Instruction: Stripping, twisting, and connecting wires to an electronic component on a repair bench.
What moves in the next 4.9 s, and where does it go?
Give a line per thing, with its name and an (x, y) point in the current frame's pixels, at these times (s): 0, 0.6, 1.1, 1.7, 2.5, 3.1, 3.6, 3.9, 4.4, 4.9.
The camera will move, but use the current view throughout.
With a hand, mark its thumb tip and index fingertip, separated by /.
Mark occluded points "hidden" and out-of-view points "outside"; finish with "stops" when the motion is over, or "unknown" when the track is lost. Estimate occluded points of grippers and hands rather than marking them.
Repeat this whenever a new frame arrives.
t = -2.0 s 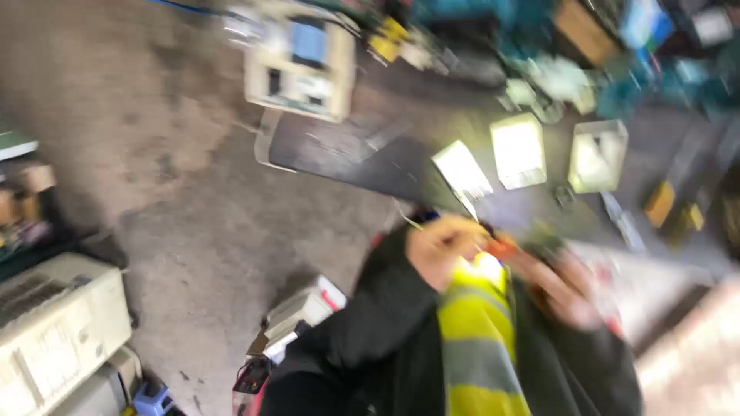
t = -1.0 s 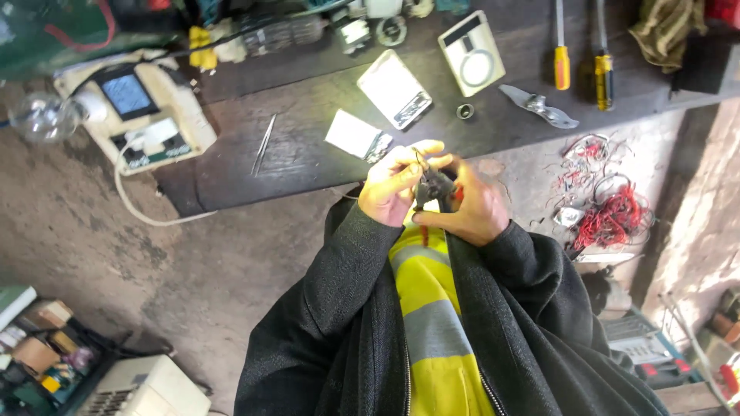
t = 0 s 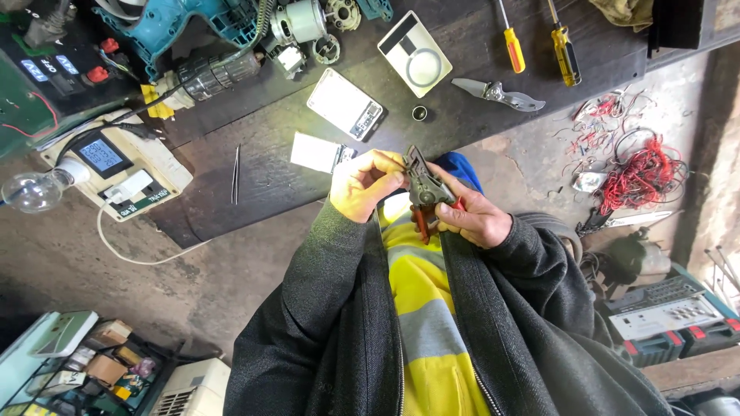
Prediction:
red-handled wire stripper: (427, 192) (416, 197) (413, 201) (419, 203) (563, 128) (677, 25) hidden hidden hidden hidden
short thin black wire: (397, 165) (385, 174) (381, 177) (383, 180) (411, 184) (405, 163) (415, 163) (411, 172) (394, 186) (377, 200)
left hand: (404, 179)/(402, 175) (392, 187)/(390, 185) (389, 190)/(386, 189) (392, 191)/(390, 191) (396, 175)/(400, 174) (403, 172)/(403, 171) (416, 164)/(412, 162) (401, 178)/(399, 174) (387, 196)/(385, 192) (369, 206)/(369, 202)
right hand: (433, 207)/(425, 161) (429, 210)/(416, 172) (416, 215)/(401, 178) (427, 217)/(412, 183) (585, 139)/(553, 127) (675, 17)/(639, 41) outside (576, 61)/(574, 55) (407, 175)/(401, 171) (391, 198)/(386, 193)

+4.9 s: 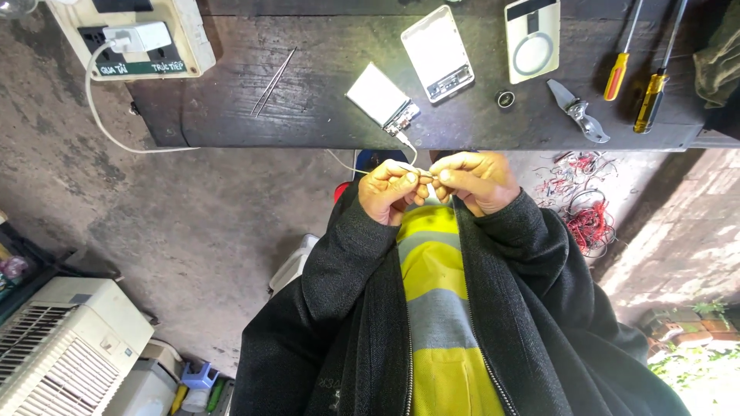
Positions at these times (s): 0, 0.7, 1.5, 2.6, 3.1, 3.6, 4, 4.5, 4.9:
short thin black wire: (424, 174) (423, 176) (412, 164) (401, 136) (401, 132) (402, 130) (401, 133) (406, 131) (407, 130)
left hand: (414, 177)/(415, 173) (419, 188)/(418, 188) (418, 164)/(417, 163) (398, 141)/(402, 147) (397, 139)/(402, 148) (396, 138)/(400, 149) (399, 142)/(403, 143) (404, 143)/(406, 140) (405, 143)/(406, 139)
right hand: (442, 178)/(436, 170) (434, 160)/(436, 157) (421, 142)/(418, 148) (410, 127)/(411, 141) (408, 126)/(414, 144) (408, 124)/(411, 143) (403, 128)/(399, 134) (410, 127)/(409, 127) (407, 131)/(412, 123)

